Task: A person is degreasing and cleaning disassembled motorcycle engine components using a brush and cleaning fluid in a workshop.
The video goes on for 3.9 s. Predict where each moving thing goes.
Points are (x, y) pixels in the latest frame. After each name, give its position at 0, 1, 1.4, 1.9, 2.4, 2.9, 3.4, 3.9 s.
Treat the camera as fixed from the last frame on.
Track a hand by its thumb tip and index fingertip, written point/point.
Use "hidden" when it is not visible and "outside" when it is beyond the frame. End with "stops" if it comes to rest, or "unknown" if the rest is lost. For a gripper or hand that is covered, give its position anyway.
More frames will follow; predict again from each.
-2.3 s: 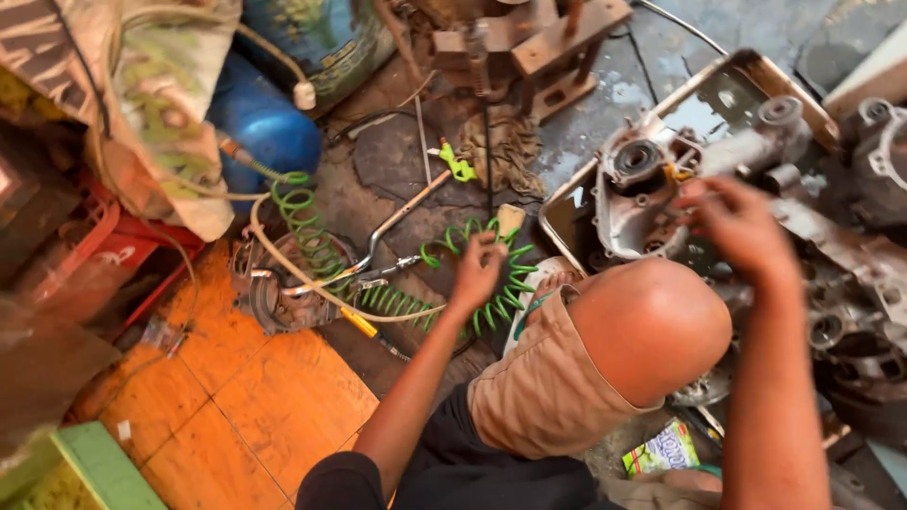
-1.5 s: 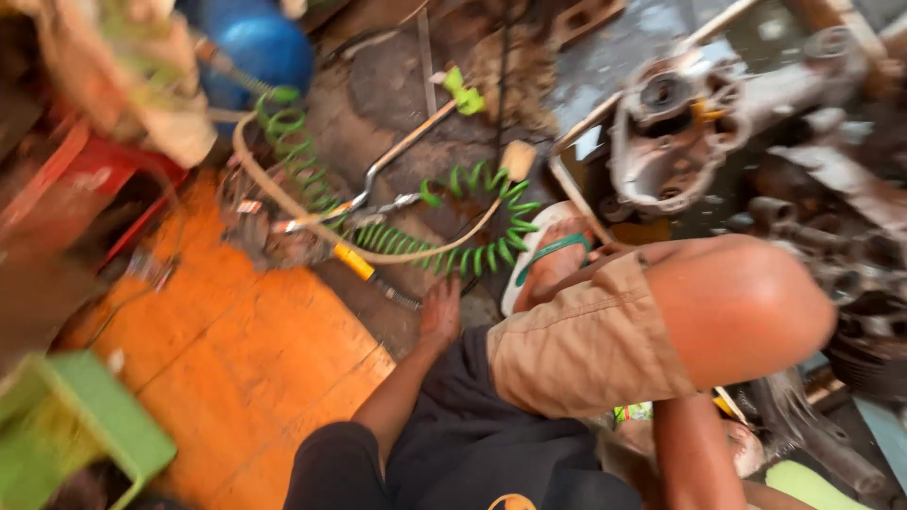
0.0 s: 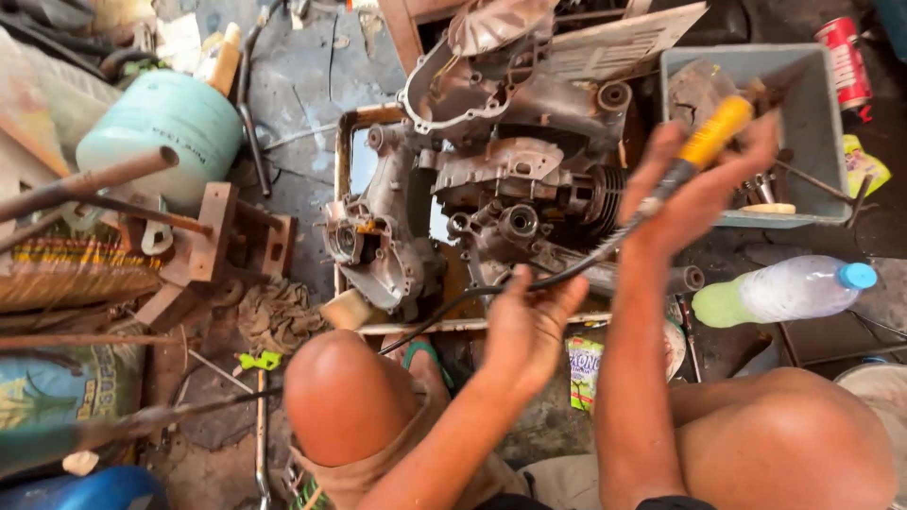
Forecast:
gold flexible-shaft rotary tool handpiece: (713, 135) (532, 163) (531, 168) (732, 294) (579, 181) (579, 211) (688, 318) (634, 248)
left hand: (525, 269)/(535, 276) (722, 335)/(681, 292) (536, 293)/(504, 255) (524, 277)/(513, 238) (473, 237)/(466, 201) (505, 228)/(485, 205) (474, 218)/(456, 188) (498, 241)/(495, 220)
right hand: (682, 123)/(767, 121) (534, 193)/(549, 166) (542, 207)/(545, 176) (739, 371)/(735, 304) (632, 225)/(651, 190) (602, 260)/(638, 225) (733, 371)/(721, 308) (619, 287)/(681, 255)

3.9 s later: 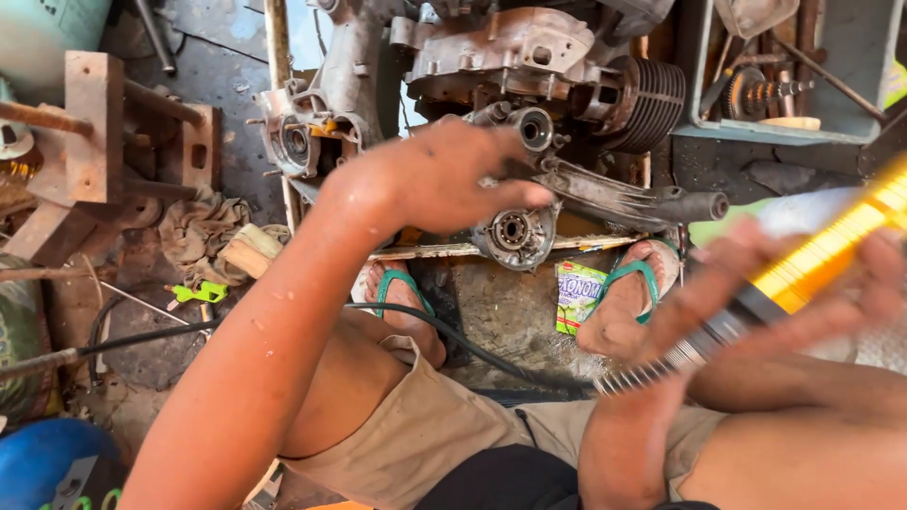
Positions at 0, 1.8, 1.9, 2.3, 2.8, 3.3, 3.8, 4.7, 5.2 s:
gold flexible-shaft rotary tool handpiece: (832, 252) hidden hidden hidden (399, 64) (409, 23) (437, 35) (416, 71) (432, 82)
grey metal crankcase half with long arm: (534, 187) (534, 187) (534, 187) (534, 187) (526, 193) (518, 198) (519, 206) (508, 224) (549, 269)
right hand: (718, 270)/(833, 239) (523, 155)/(554, 130) (532, 166)/(564, 147) (498, 243)/(505, 238) (546, 210)/(557, 167) (545, 185)/(548, 151) (548, 165)/(535, 153) (497, 156)/(499, 181) (503, 183)/(543, 202)

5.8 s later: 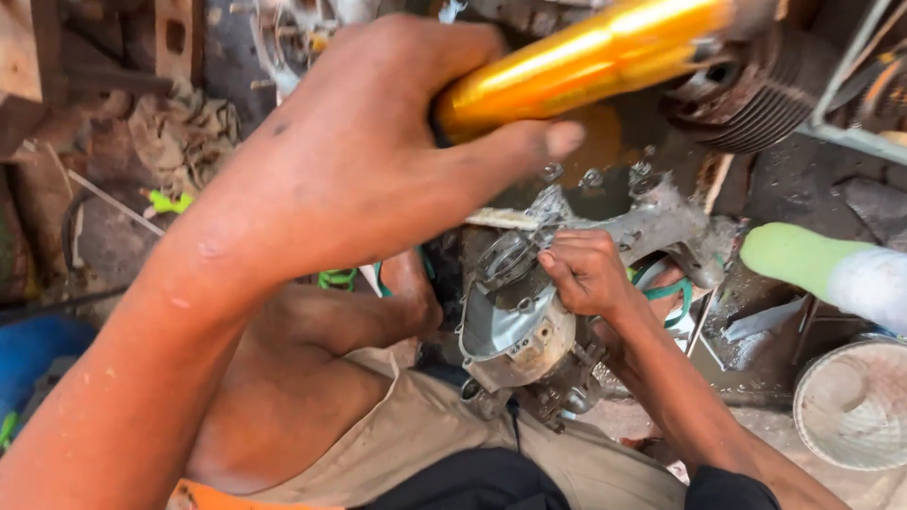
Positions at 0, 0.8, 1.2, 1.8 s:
gold flexible-shaft rotary tool handpiece: (581, 60) (569, 136) (529, 159) (504, 318)
grey metal crankcase half with long arm: (560, 305) (454, 363) outside outside
left hand: (565, 134)/(458, 154) (471, 236)/(411, 244) (500, 209)/(457, 195) (457, 329)/(461, 292)
right hand: (544, 256)/(573, 278) (523, 290)/(570, 298) (514, 294)/(566, 298) (459, 380)/(510, 355)

